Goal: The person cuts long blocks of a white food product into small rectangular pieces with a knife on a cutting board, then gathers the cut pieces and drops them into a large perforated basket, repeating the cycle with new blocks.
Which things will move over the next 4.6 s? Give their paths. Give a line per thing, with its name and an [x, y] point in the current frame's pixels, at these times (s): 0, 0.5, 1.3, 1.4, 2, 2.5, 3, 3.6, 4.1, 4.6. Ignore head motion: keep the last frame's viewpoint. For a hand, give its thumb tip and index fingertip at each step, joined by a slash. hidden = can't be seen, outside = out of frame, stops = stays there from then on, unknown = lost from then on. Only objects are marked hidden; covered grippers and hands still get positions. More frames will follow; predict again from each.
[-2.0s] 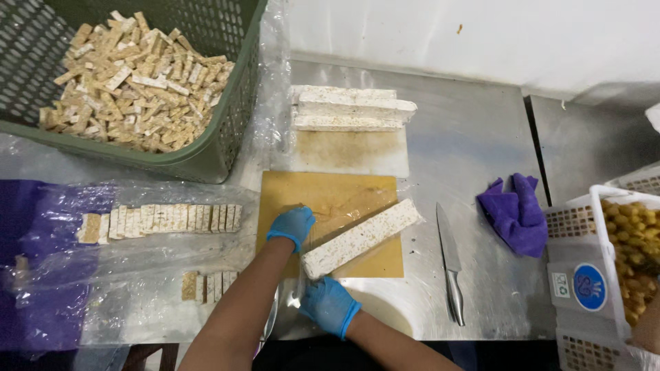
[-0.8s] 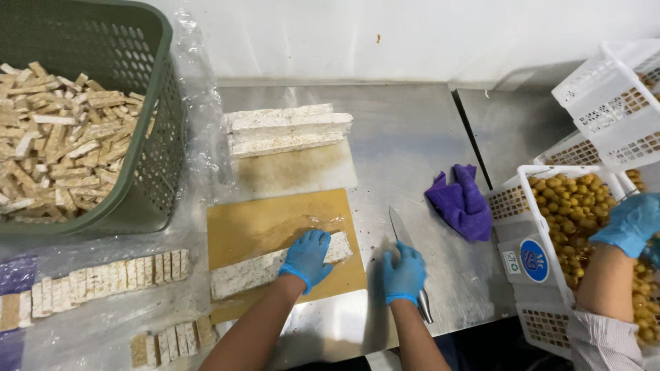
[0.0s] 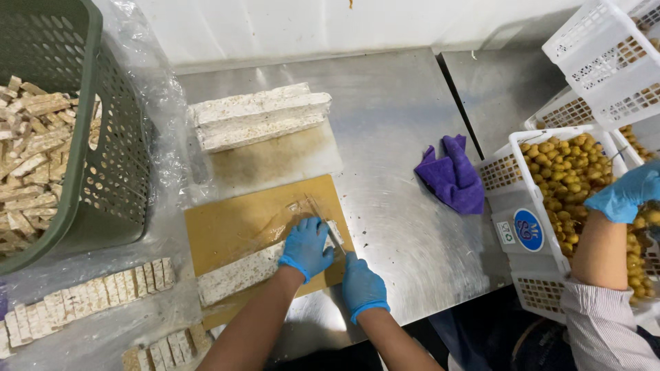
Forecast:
steel kitchen knife: [335, 240] [333, 236] [328, 238] [326, 239] [320, 241] [316, 243] [310, 241] [302, 243] [298, 245] [292, 246]
left hand: [332, 249]/[326, 225] [325, 244]/[322, 226] [317, 238]/[320, 226] [313, 236]/[318, 229] [307, 235]/[312, 227] [302, 233]/[306, 227] [298, 240]/[302, 231] [293, 243]/[296, 236] [286, 243]/[290, 233] [278, 245]/[281, 237]
right hand: [351, 270]/[351, 259] [346, 266]/[348, 257] [340, 271]/[342, 260] [340, 268]/[342, 258] [335, 269]/[338, 260] [331, 272]/[333, 262] [327, 270]/[328, 262] [322, 274]/[323, 266] [319, 274]/[321, 262] [307, 279]/[312, 265]

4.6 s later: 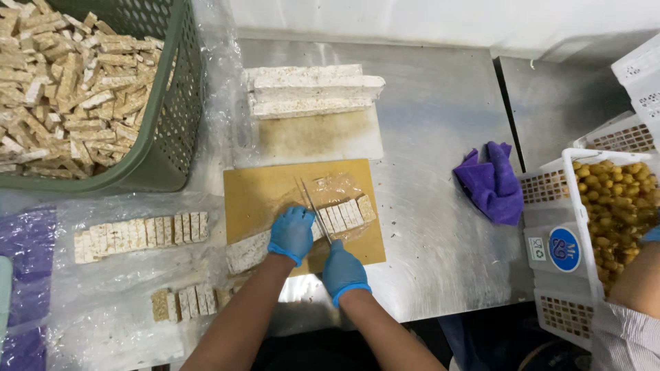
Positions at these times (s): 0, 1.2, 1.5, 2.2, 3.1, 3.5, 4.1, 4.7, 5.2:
long white tempeh block: [296, 235] [297, 229] [298, 231] [298, 231] [303, 227] stops
steel kitchen knife: [323, 225] [310, 224] [309, 228] [301, 233] [287, 237] [286, 237] [281, 241] [275, 246] [284, 241]
left hand: [309, 221]/[313, 214] [295, 224]/[299, 218] [294, 224]/[298, 218] [286, 228]/[289, 221] [275, 233]/[276, 228] [267, 236]/[270, 230] [262, 241]/[264, 235] [261, 244]/[262, 238] [269, 239]/[269, 234]
right hand: [330, 260]/[335, 247] [326, 254]/[329, 246] [310, 268]/[323, 250] [304, 270]/[316, 255] [285, 276]/[302, 263] [286, 275]/[301, 261] [284, 275]/[296, 264] [286, 279]/[292, 271] [292, 272]/[303, 261]

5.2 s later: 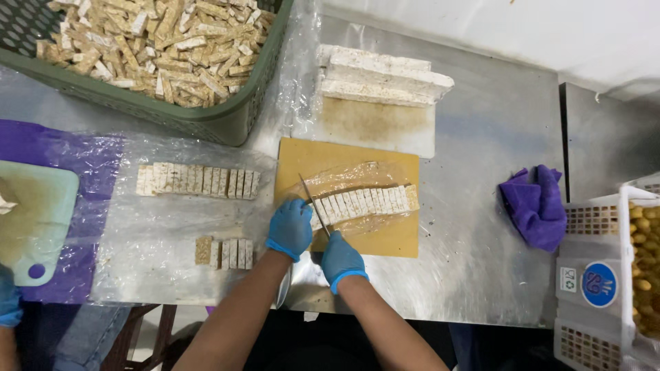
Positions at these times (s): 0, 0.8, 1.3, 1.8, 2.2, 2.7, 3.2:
steel kitchen knife: [320, 218] [321, 216] [317, 217] [319, 214] [311, 219] [306, 219] [305, 223]
left hand: [310, 213]/[311, 208] [313, 211]/[315, 205] [308, 214]/[309, 209] [307, 213]/[309, 207] [305, 214]/[305, 206] [290, 218]/[271, 208] [296, 221]/[283, 214]
right hand: [322, 250]/[334, 242] [324, 248]/[335, 239] [312, 251]/[330, 244] [314, 249]/[330, 239] [316, 248]/[324, 242] [315, 251]/[320, 244] [311, 254]/[319, 247]

